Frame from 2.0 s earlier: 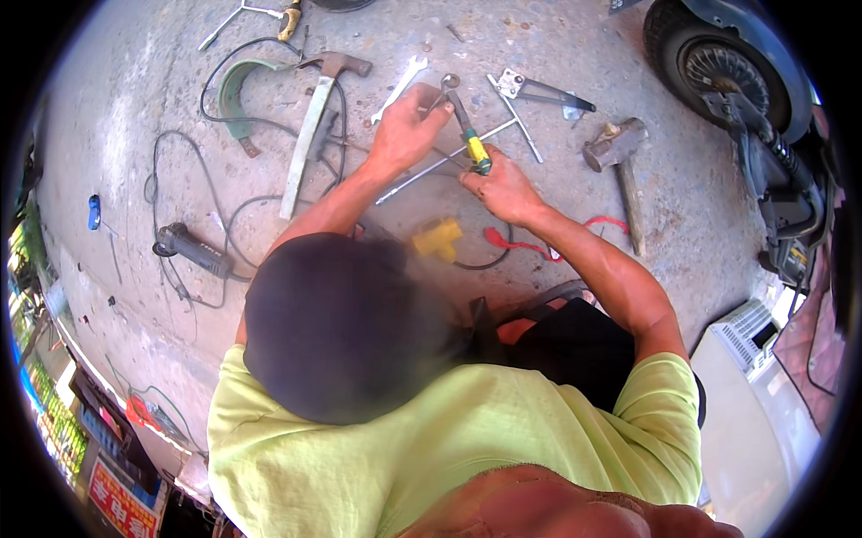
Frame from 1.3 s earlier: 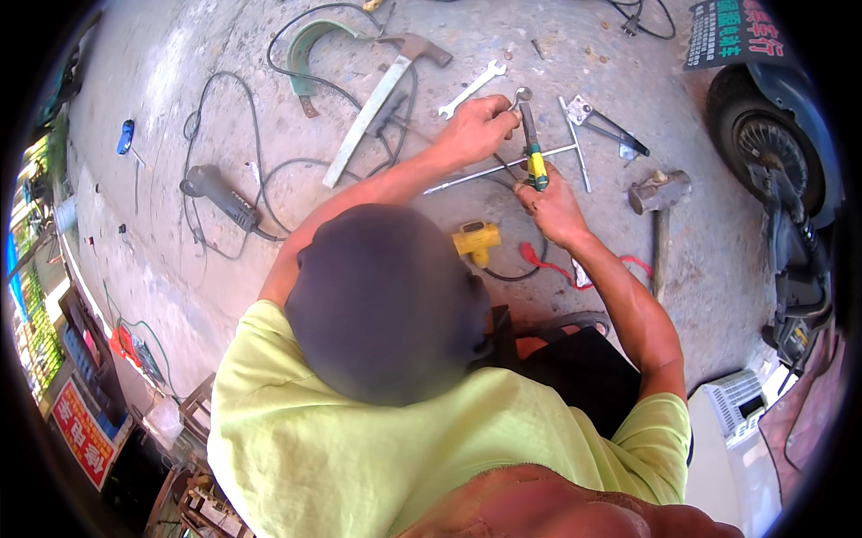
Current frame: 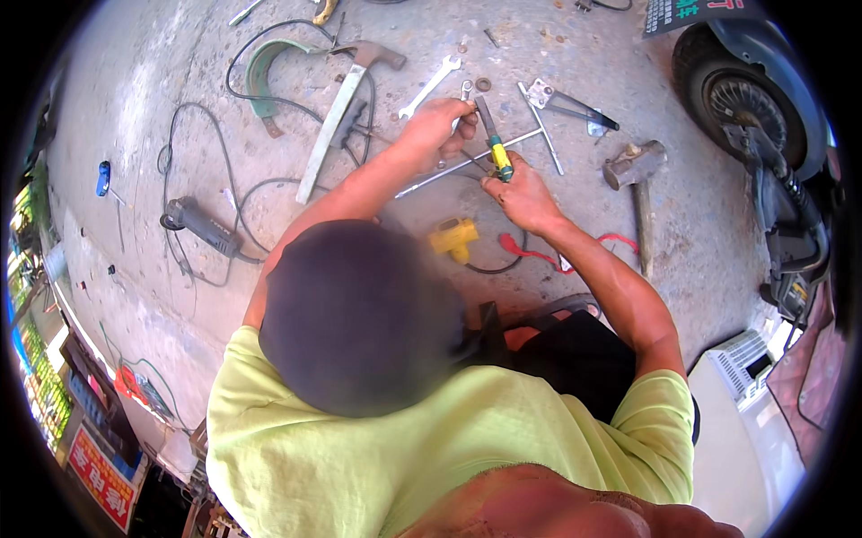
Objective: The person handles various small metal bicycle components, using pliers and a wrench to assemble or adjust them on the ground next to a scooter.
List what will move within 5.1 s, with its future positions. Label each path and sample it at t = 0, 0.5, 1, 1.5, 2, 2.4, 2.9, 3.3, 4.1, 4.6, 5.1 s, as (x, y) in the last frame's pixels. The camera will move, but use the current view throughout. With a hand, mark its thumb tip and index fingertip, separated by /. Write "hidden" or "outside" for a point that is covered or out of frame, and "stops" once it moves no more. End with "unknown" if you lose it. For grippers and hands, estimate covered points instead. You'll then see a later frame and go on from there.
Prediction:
small combination wrench: (461, 110) (465, 99) (463, 98) (468, 98) (456, 88) (451, 85) (459, 85) (456, 100) (452, 129) stops
left hand: (470, 107)/(471, 118) (473, 108)/(469, 117) (472, 106)/(472, 116) (478, 107)/(477, 120) (480, 102)/(473, 104) (474, 96)/(466, 105) (471, 96)/(468, 105) (463, 115)/(454, 98) (464, 104)/(465, 117) (450, 103)/(455, 116) (454, 101)/(458, 110)
right hand: (487, 181)/(503, 158) (488, 180)/(504, 155) (486, 177)/(504, 154) (489, 177)/(505, 154) (488, 176)/(502, 156) (491, 166)/(508, 145) (489, 173)/(502, 155) (493, 172)/(504, 152) (484, 180)/(498, 162) (484, 180)/(495, 156) (507, 175)/(513, 138)

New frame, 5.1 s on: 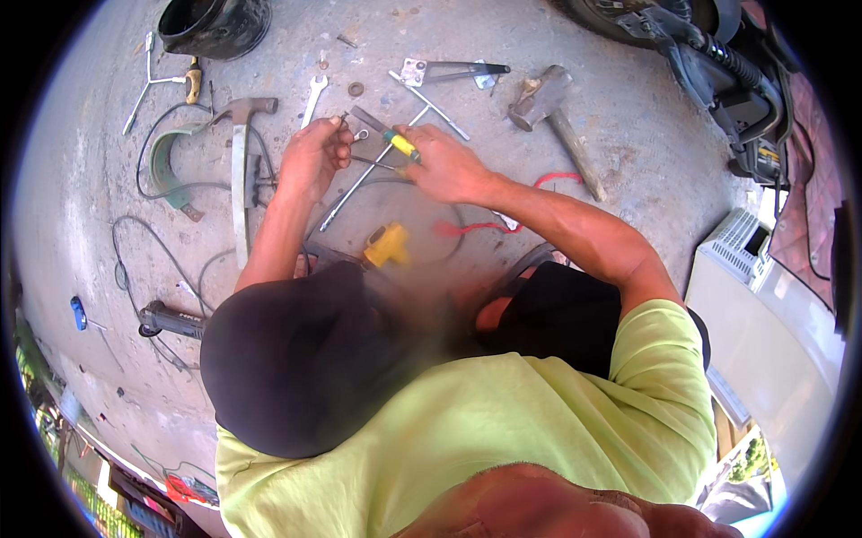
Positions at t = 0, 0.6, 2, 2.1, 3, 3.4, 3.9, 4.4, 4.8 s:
yellow and green pliers: (392, 137) (467, 171) stops
white paper wrapper: (509, 222) (509, 222) (505, 211) (505, 213) (481, 101) (342, 121) (306, 84) (285, 69) (286, 70)
red plastic string loop: (492, 226) (492, 226) (496, 233) (496, 234) (509, 136) (381, 125) stops
small dark bolt: (345, 117) (344, 120) (381, 75) (382, 83) (327, 92) (323, 89) (294, 87) (287, 83) (280, 83)
left hand: (333, 119)/(341, 124) (335, 122)/(341, 130) (367, 79)/(374, 87) (369, 82)/(376, 92) (307, 99)/(324, 96) (298, 97)/(313, 89) (280, 100)/(291, 87) (274, 94)/(276, 86) (273, 96)/(276, 91)
right hand: (412, 164)/(406, 126) (519, 179)/(512, 151) (519, 220)/(523, 209) (521, 222)/(524, 213) (489, 86)/(499, 81) (340, 92)/(351, 91) (310, 54)/(314, 59) (304, 52)/(313, 49) (314, 46)/(315, 51)

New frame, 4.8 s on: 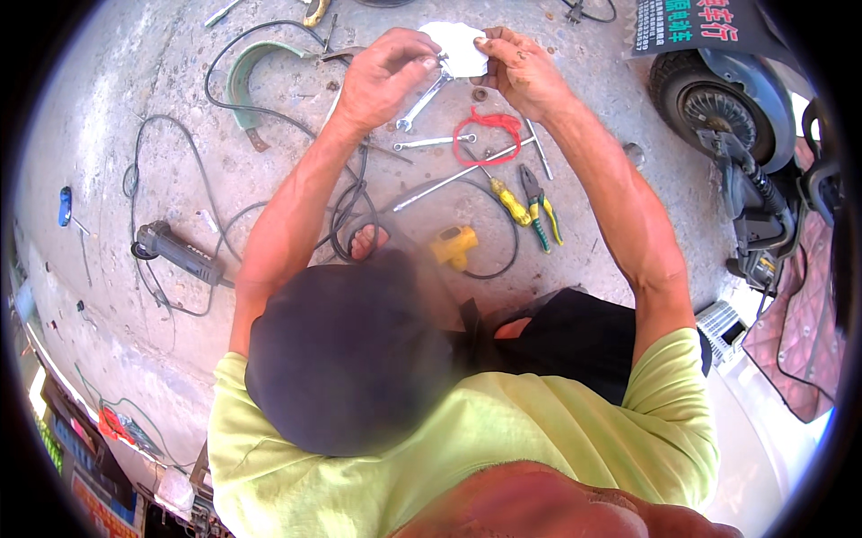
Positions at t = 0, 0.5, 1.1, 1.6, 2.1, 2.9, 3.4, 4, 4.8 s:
white paper wrapper: (457, 50) (479, 17) (450, 33) (447, 33) (452, 34) (449, 38) (455, 45) stops
small dark bolt: (442, 58) hidden hidden hidden hidden (453, 37) stops
left hand: (427, 65)/(431, 61) (408, 57)/(412, 51) (428, 39)/(425, 35) (437, 32)/(434, 30) (430, 42)/(433, 26) (416, 27)/(424, 19) (417, 31)/(419, 24) (421, 33)/(424, 24) (399, 58)/(397, 44)
right hand: (478, 41)/(470, 44) (503, 11)/(499, 13) (463, 65)/(455, 53) (458, 72)/(445, 57) (464, 75)/(452, 58) (478, 81)/(471, 62) (487, 91)/(483, 75) (511, 116)/(506, 102) (568, 261)/(523, 198)

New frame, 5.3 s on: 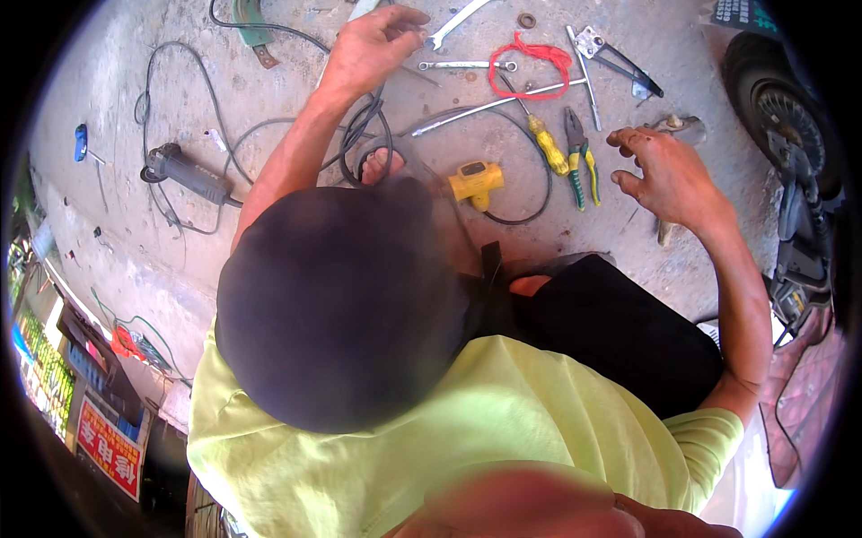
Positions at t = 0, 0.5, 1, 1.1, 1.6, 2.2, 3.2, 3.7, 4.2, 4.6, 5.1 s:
small metal fastener: hidden hidden hidden hidden hidden hidden (472, 57) (470, 58) (468, 57) (469, 54) (453, 60)
left hand: (414, 37)/(421, 23) (420, 108)/(421, 99) (419, 114)/(428, 104) (417, 116)/(425, 106) (421, 119)/(425, 111) (421, 120)/(424, 112) (459, 67)/(459, 54) (459, 62)/(458, 57) (461, 64)/(456, 54) (464, 66)/(463, 47) (441, 68)/(444, 58)
right hand: (626, 175)/(618, 137) (608, 175)/(600, 145) (616, 164)/(610, 136) (614, 165)/(608, 138) (587, 155)/(585, 135) (520, 91)/(534, 90) (478, 63)/(471, 48) (476, 61)/(472, 42) (479, 60)/(473, 51) (478, 61)/(479, 55) (460, 59)/(460, 58)

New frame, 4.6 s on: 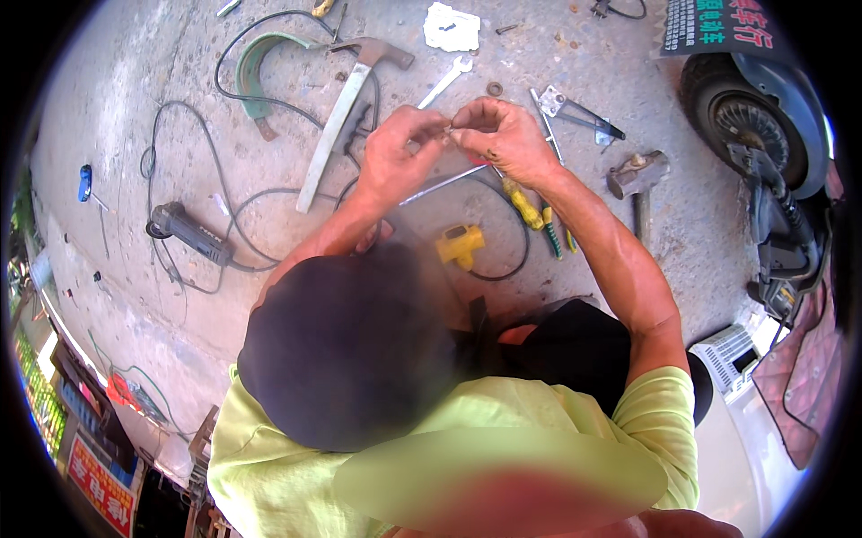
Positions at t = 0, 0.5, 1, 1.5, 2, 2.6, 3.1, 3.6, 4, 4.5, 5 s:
small metal fastener: (448, 128) (435, 134) (430, 132) (516, 77) hidden hidden hidden hidden hidden hidden hidden
left hand: (445, 139)/(443, 121) (425, 142)/(427, 132) (423, 137)/(424, 129) (432, 138)/(432, 126) (434, 158)/(438, 145) (442, 172)/(445, 161) (442, 171)/(445, 160) (442, 169)/(444, 160) (442, 170)/(445, 160) (446, 167)/(446, 156) (451, 165)/(454, 159)
right hand: (457, 134)/(458, 127) (442, 132)/(441, 131) (436, 136)/(435, 131) (524, 76)/(518, 70) (744, 91)/(741, 87) (753, 82)/(747, 75) (756, 87)/(753, 83) (759, 88)/(752, 82) (760, 85)/(749, 76) stops

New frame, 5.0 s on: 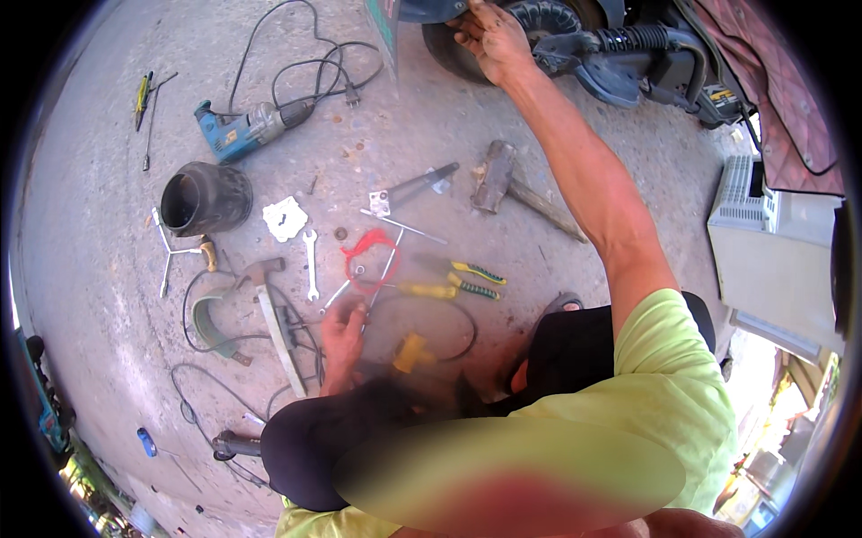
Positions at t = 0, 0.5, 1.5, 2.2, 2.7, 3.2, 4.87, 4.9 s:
small dark bolt: (283, 219) (283, 219) (283, 219) (288, 215) (463, 141) hidden hidden hidden
left hand: (359, 307)/(359, 300) (362, 309)/(360, 301) (356, 312)/(357, 303) (338, 321)/(340, 310) (329, 315)/(331, 303) (320, 377)/(316, 367) (425, 312)/(421, 298) (425, 307)/(421, 292)
right hand: outside/(462, 4) (473, 2)/(462, 9) (382, 150)/(381, 153) (303, 220)/(300, 208) (463, 144)/(456, 137) (511, 141)/(497, 119) (504, 146)/(492, 123) (505, 146)/(493, 123)

